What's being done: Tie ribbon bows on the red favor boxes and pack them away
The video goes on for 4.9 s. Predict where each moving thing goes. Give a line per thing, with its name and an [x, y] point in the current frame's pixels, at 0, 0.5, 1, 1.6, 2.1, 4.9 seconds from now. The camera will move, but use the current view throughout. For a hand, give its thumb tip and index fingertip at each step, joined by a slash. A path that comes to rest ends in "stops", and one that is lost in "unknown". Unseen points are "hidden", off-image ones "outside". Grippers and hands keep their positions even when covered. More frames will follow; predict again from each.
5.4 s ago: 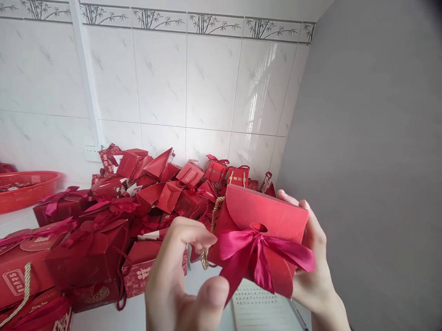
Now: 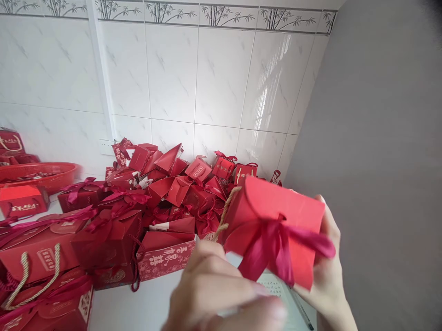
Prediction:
red favor box with satin bow and gold cord: [273, 232] [194, 294] hidden hidden hidden hidden
right hand: [268, 249]/[322, 197] [220, 275]/[159, 305] unknown

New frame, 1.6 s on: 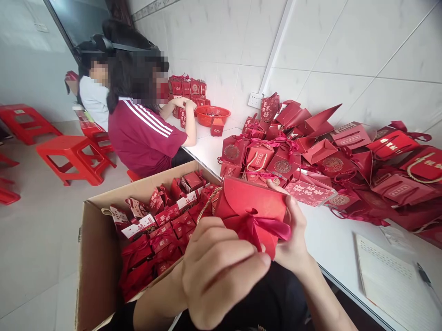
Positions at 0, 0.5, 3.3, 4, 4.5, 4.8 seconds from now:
red favor box with satin bow and gold cord: [252, 217] [260, 227] hidden hidden hidden hidden
black and clear pen: [430, 287] [430, 287] [430, 287] [424, 274] outside outside
left hand: [255, 250]/[266, 254] [265, 295]/[288, 293] unknown
right hand: [248, 236]/[291, 199] [258, 244]/[312, 206] [423, 310]/[400, 306] [434, 268]/[430, 258] outside [428, 258]/[441, 277]

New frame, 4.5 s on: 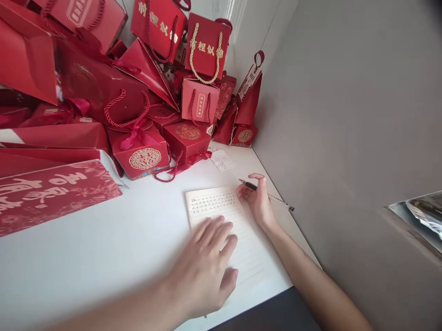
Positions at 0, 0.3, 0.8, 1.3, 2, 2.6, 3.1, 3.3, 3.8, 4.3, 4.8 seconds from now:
black and clear pen: [267, 195] [275, 195] [268, 192] [268, 192] [240, 206] stops
red favor box with gold lettering and gold handles: [207, 46] [207, 46] [207, 46] [207, 46] [207, 46] [207, 46] [206, 35] [217, 47] [155, 204] [162, 189] [176, 177]
left hand: [236, 269]/[238, 242] [238, 268]/[239, 241] [238, 271]/[239, 242] [238, 271]/[239, 241] [220, 249]/[223, 247] [196, 231]/[178, 240] [190, 226]/[174, 235] [151, 187]/[163, 201] [120, 188]/[131, 159] [133, 182]/[143, 178] [119, 194]/[136, 175]
right hand: [258, 176]/[250, 185] [241, 186]/[252, 199] [241, 193]/[252, 203] [244, 193]/[254, 203] [264, 181]/[257, 182] [227, 110]/[232, 107] [183, 34]/[229, 8] [194, 64]/[277, 31] [171, 208]/[169, 157] [181, 187]/[185, 157] [189, 211]/[188, 150]

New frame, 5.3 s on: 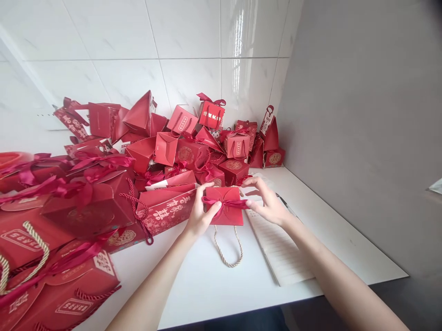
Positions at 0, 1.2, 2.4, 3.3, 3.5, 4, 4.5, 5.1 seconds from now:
left hand: [218, 200]/[213, 184] [223, 205]/[214, 185] [210, 197]/[209, 186] [212, 199]/[205, 210] [213, 200]/[206, 211] [211, 200]/[203, 211] stops
right hand: [243, 200]/[242, 188] [248, 185]/[254, 197] [251, 180]/[251, 193] [249, 180]/[256, 194] stops

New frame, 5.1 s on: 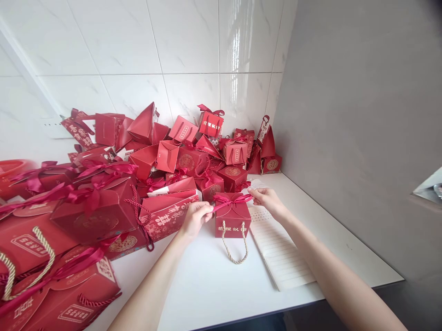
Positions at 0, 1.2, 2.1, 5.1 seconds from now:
red favor box with gold lettering and gold handles: [232, 215] [237, 212] [241, 208] [245, 242]
right hand: [247, 188]/[256, 200] [251, 185]/[260, 196] [257, 182]/[266, 194] [238, 174]/[241, 174]

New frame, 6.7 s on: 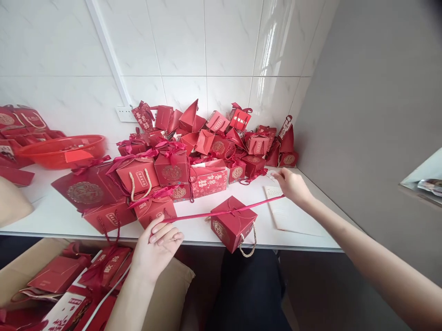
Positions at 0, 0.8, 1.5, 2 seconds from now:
left hand: [167, 220]/[153, 236] [223, 125]/[220, 141] [220, 202]/[218, 206] [218, 201]/[219, 204]
right hand: [274, 173]/[278, 180] [238, 120]/[257, 132] [228, 201]/[225, 204] [231, 200]/[230, 203]

